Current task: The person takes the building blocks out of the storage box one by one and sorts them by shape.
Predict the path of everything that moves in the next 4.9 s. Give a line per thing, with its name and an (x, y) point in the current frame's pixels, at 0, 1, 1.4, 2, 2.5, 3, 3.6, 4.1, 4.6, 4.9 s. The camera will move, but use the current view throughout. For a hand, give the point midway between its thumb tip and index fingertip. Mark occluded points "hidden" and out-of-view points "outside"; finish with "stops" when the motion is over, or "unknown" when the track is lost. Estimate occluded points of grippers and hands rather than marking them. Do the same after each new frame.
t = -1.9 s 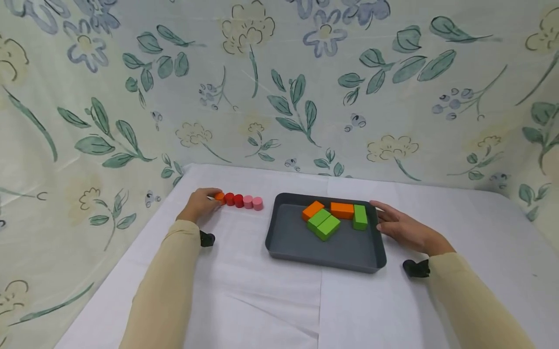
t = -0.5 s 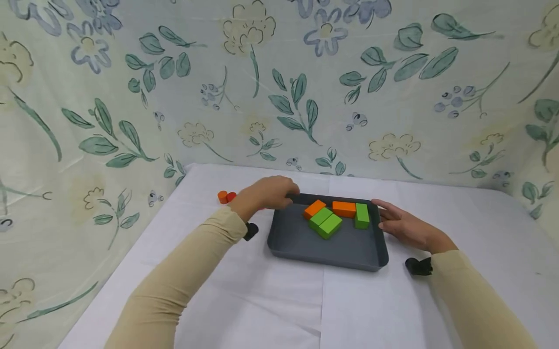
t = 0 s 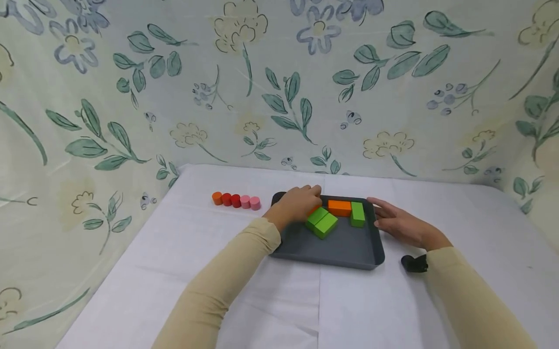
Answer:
orange rectangular block: (309, 210) (308, 211) (301, 209) (298, 210) (265, 215) (234, 222) (242, 222) (247, 222) stops
left hand: (318, 212) (312, 213) (308, 210) (304, 212) (273, 216) (244, 223) (250, 221) stops

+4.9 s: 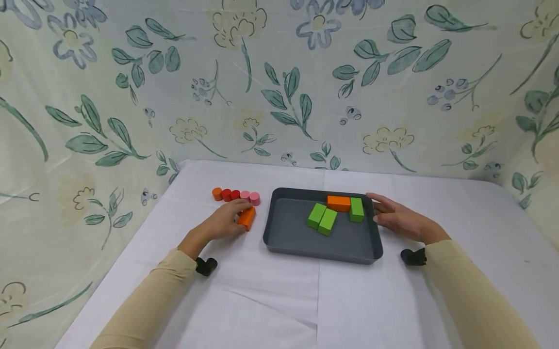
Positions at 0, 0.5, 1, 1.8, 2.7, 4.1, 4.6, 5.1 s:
green rectangular block: (317, 215) (317, 215) (317, 215) (318, 215) (312, 206) (219, 215) (225, 216) (231, 215)
left hand: (254, 217) (257, 211) (299, 205) (324, 215) (320, 208) (226, 215) (231, 216) (237, 216)

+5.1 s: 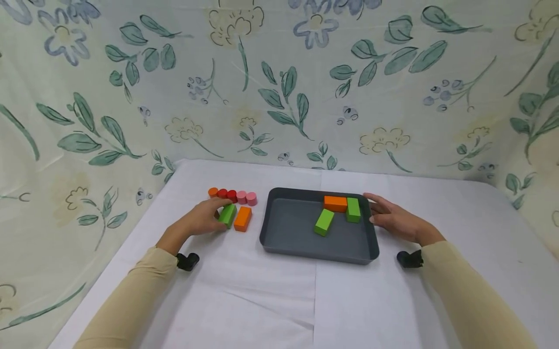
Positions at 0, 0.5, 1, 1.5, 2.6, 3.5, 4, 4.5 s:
green rectangular block: (324, 222) (324, 222) (324, 222) (324, 222) (324, 222) (325, 223) (328, 221) (313, 209)
left hand: (234, 216) (238, 216) (239, 217) (241, 212) (327, 213) (336, 224) (337, 223) (322, 210)

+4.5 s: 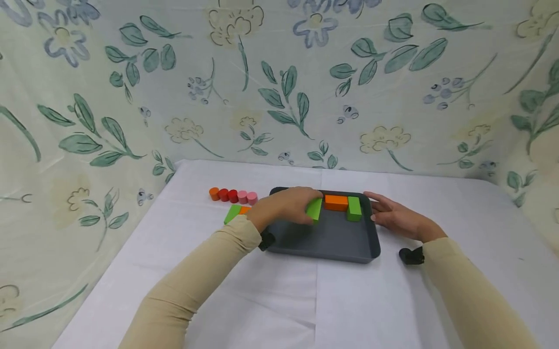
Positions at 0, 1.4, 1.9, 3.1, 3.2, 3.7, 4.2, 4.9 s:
green rectangular block: (314, 208) (217, 208) (210, 213) (222, 211) stops
left hand: (323, 209) (225, 209) (216, 213) (230, 213) (229, 213) (231, 213) (233, 200) (313, 190)

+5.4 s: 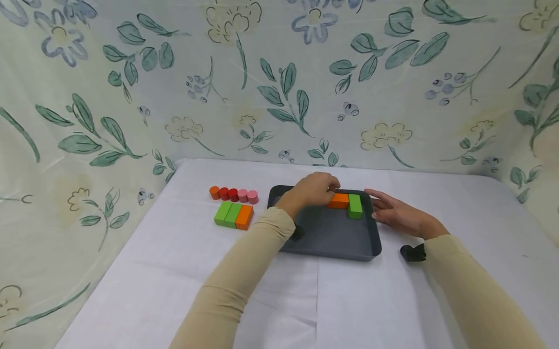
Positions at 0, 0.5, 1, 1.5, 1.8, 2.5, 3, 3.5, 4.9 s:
green rectangular block: (355, 206) (356, 208) (357, 208) (363, 212) (363, 213) (345, 201) (311, 207) (267, 216) (203, 215)
left hand: (341, 191) (359, 204) (360, 209) (370, 215) (370, 214) (353, 202) (318, 207) (272, 214) (206, 213)

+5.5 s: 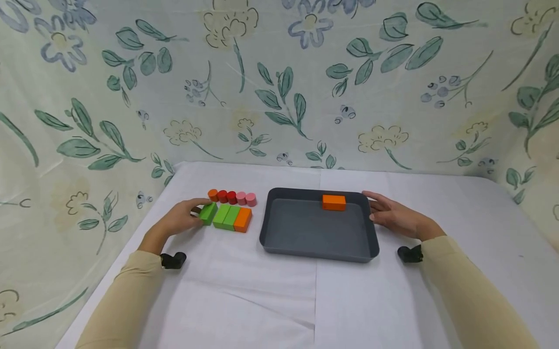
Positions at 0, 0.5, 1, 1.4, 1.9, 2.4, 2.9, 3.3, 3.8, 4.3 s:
left hand: (209, 212) (215, 213) (216, 214) (217, 215) (215, 206) (240, 203) (290, 203) (316, 206) (331, 209) (334, 212)

